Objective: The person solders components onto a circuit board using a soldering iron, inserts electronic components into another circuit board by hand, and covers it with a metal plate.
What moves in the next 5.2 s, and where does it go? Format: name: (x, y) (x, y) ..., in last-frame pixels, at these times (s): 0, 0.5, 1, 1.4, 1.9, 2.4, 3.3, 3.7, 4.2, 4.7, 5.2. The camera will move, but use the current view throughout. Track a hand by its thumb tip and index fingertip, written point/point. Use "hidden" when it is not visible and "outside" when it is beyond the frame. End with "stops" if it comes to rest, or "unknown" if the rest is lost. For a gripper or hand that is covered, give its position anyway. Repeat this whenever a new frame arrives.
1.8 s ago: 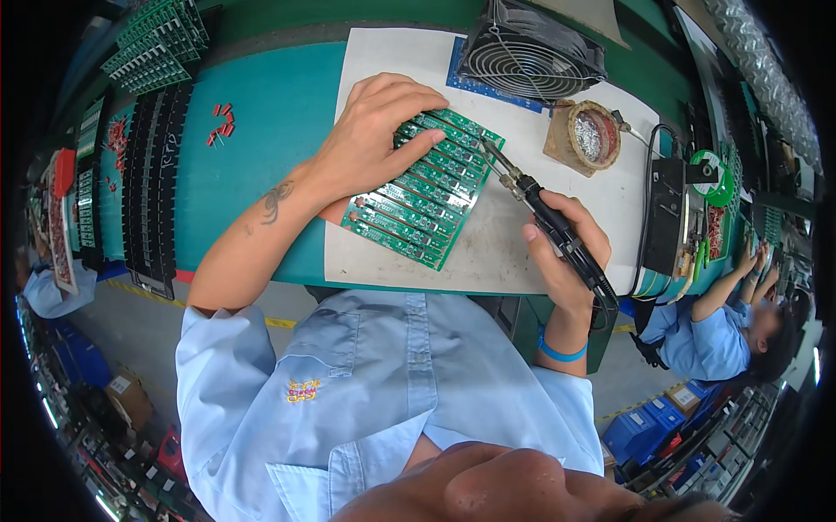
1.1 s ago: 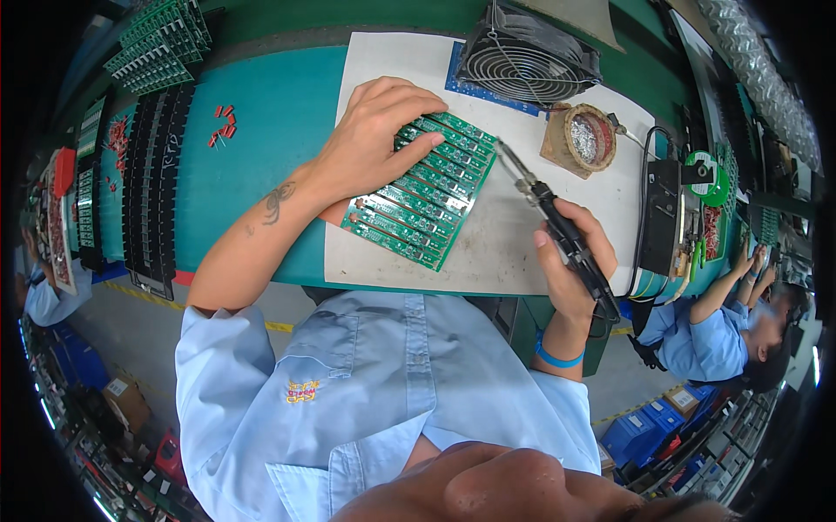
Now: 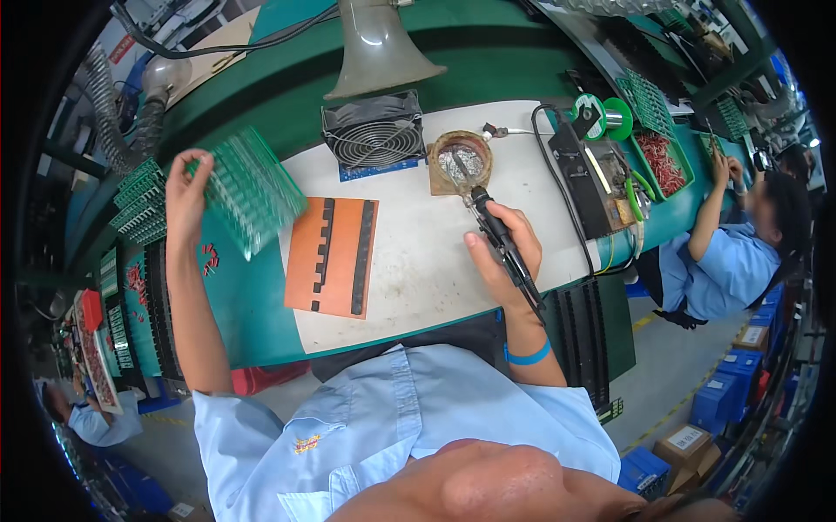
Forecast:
black soldering iron: (499, 238) (496, 232) (502, 166) (488, 178) stops
green circuit board panel: (251, 192) (265, 113) stops
green circuit board panel: (141, 215) (141, 215) (141, 215) (141, 215) (141, 215) (141, 215) (141, 215) (150, 225) (136, 225) (246, 323) (290, 314)
left hand: (211, 162)/(209, 155) (264, 191)/(260, 171) (294, 223)/(283, 197) (314, 216)/(303, 191) (202, 209)/(174, 198) (144, 225)/(134, 236) (122, 266)/(127, 261) (131, 218)/(137, 216) (114, 221)/(125, 210) (215, 282)/(228, 286) (265, 318)/(266, 299)
right hand: (468, 239)/(484, 207) (473, 229)/(494, 197) (532, 185)/(513, 161) (479, 215)/(461, 203) (428, 252)/(425, 232) (422, 266)/(418, 245) unknown

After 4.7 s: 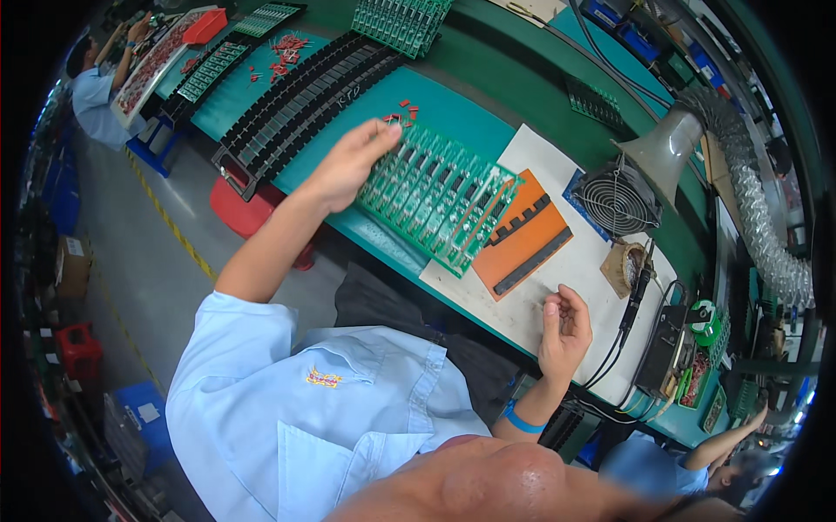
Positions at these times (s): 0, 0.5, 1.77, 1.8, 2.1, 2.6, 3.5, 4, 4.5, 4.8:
green circuit board panel: (438, 196) (468, 235) (387, 222) (390, 222) (412, 229) (448, 245) (449, 251) (453, 253) (456, 260) (456, 259)
small red capacitor: hidden hidden hidden hidden (461, 138) (497, 168) hidden hidden hidden hidden
left hand: (404, 126)/(405, 143) (411, 205)/(423, 192) (339, 209)/(381, 195) (341, 208)/(383, 194) (364, 201)/(408, 193) (411, 210)/(454, 211) (424, 237)/(461, 221) (430, 246)/(464, 223) stops
right hand: (548, 308)/(561, 291) (533, 289)/(548, 256) (441, 144)/(448, 137) (443, 144)/(450, 139) (461, 142)/(462, 144) (502, 178)/(497, 164) (474, 215)/(475, 202) (466, 219)/(468, 204) (459, 223)/(463, 206) (459, 219)/(464, 205)

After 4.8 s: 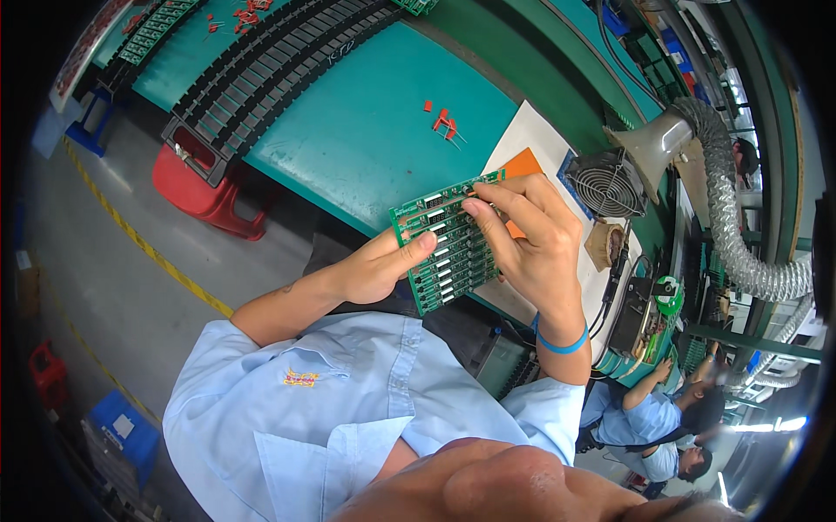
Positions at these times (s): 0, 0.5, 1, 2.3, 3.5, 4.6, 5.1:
green circuit board panel: (452, 241) (447, 240) (443, 239) (440, 244) (437, 251) (423, 243) (394, 232)
small red capacitor: hidden hidden (476, 196) hidden hidden (444, 179) (391, 167)

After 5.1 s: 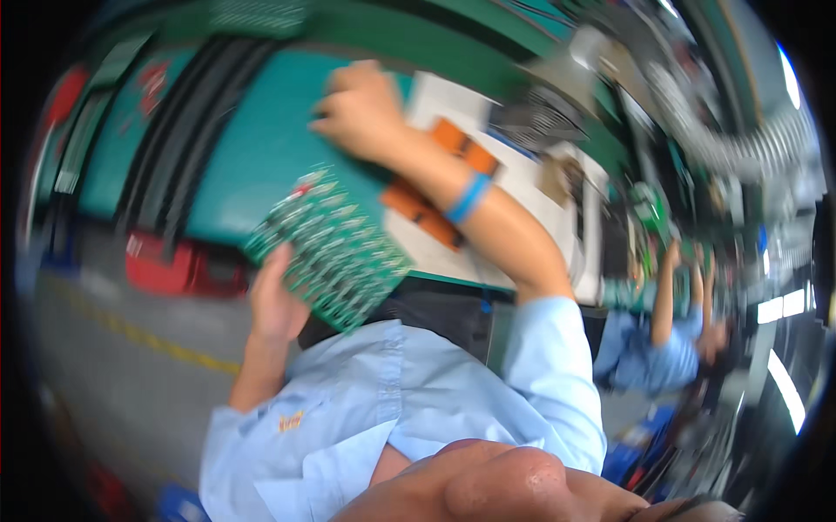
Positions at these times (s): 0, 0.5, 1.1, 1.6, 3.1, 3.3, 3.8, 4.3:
green circuit board panel: (329, 248) (318, 253) (304, 210) (302, 226) (350, 195) (356, 199) (351, 191) (350, 192)
small red capacitor: (302, 191) (293, 185) (273, 146) (265, 165) (317, 144) (340, 153) stops
small red capacitor: hidden hidden hidden hidden hidden (386, 148) (363, 149) (360, 153)
left hand: (273, 253)/(295, 228) (265, 241)/(297, 216) (256, 205)/(286, 176) (253, 213)/(282, 190) (316, 207)/(325, 177) (331, 212)/(338, 177) (338, 211)/(348, 172) (338, 213)/(347, 173)
right hand: (316, 124)/(320, 113) (294, 119)/(297, 115) (375, 130)/(365, 128) (411, 139)/(408, 132) (402, 159)/(396, 141) (390, 162)/(383, 145) (372, 162)/(366, 148) (372, 163)/(366, 151)

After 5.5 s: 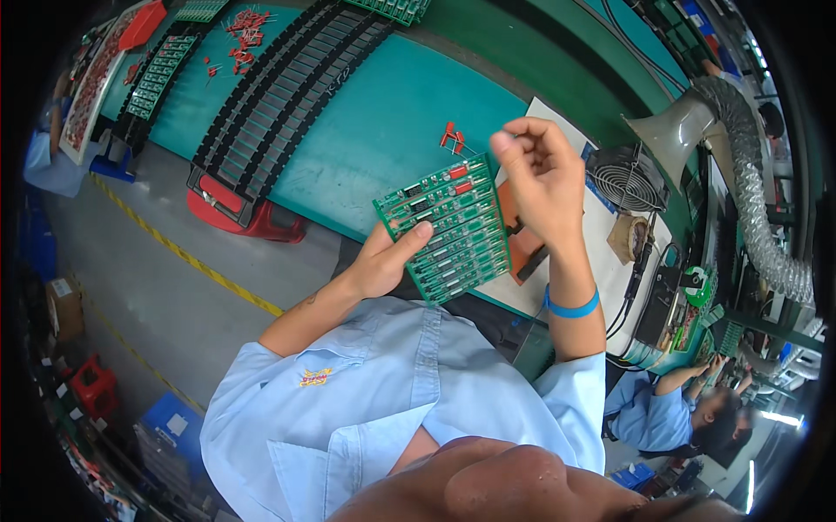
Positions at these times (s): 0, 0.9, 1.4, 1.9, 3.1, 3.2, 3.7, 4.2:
green circuit board panel: (447, 230) (410, 217) (415, 204) (403, 204) (411, 195) (413, 191) (423, 195) (426, 190)
small red capacitor: (458, 171) (404, 149) (401, 135) (385, 133) (393, 122) (393, 123) (423, 133) (428, 136)
small red capacitor: (462, 187) (412, 165) (410, 148) (391, 148) (399, 135) (399, 136) (430, 148) (437, 149)
left hand: (423, 226)/(446, 199) (377, 211)/(399, 181) (368, 189)/(390, 166) (352, 186)/(378, 169) (365, 180)/(389, 157) (369, 178)/(394, 157) (401, 191)/(420, 158) (409, 198)/(426, 163)
right hand: (491, 146)/(500, 133) (471, 166)/(479, 153) (472, 159)/(472, 158) (478, 158)/(476, 158) (483, 151)/(483, 140) (485, 153)/(483, 142) (474, 181)/(474, 161) (462, 181)/(462, 164)

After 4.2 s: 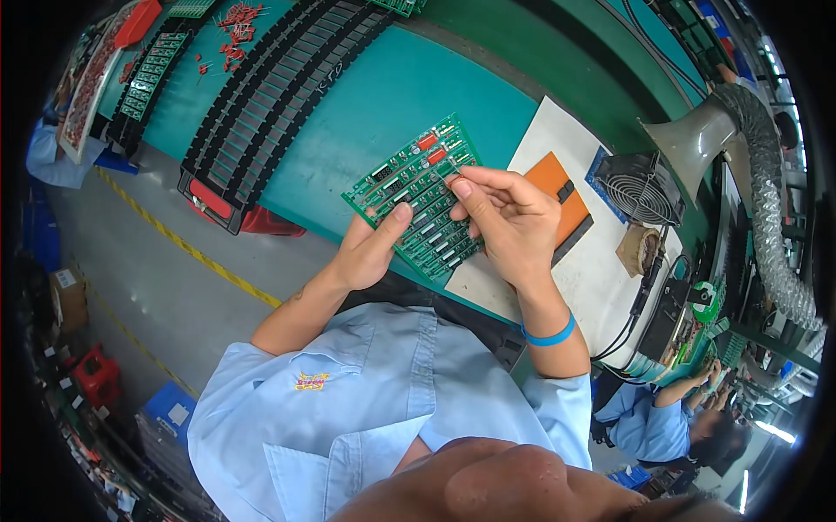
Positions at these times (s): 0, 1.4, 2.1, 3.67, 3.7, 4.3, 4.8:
small red capacitor: (427, 141) (430, 144) (406, 139) (412, 129) (413, 129) (419, 135) (431, 134)
small red capacitor: (436, 155) (440, 158) (416, 154) (423, 143) (424, 143) (429, 148) (438, 148)
small red capacitor: (452, 179) (451, 191) (426, 170) (434, 157) (434, 157) (438, 162) (445, 162)
left hand: (404, 208)/(424, 170) (410, 216)/(430, 175) (379, 203)/(400, 161) (395, 196)/(412, 155) (395, 197)/(413, 155) (403, 205)/(420, 163) (409, 206)/(430, 170)
right hand: (461, 193)/(462, 173) (461, 196)/(462, 179) (484, 170)/(492, 161) (453, 193)/(459, 174) (452, 193)/(459, 175) (454, 195)/(461, 177) (462, 195)/(463, 173)

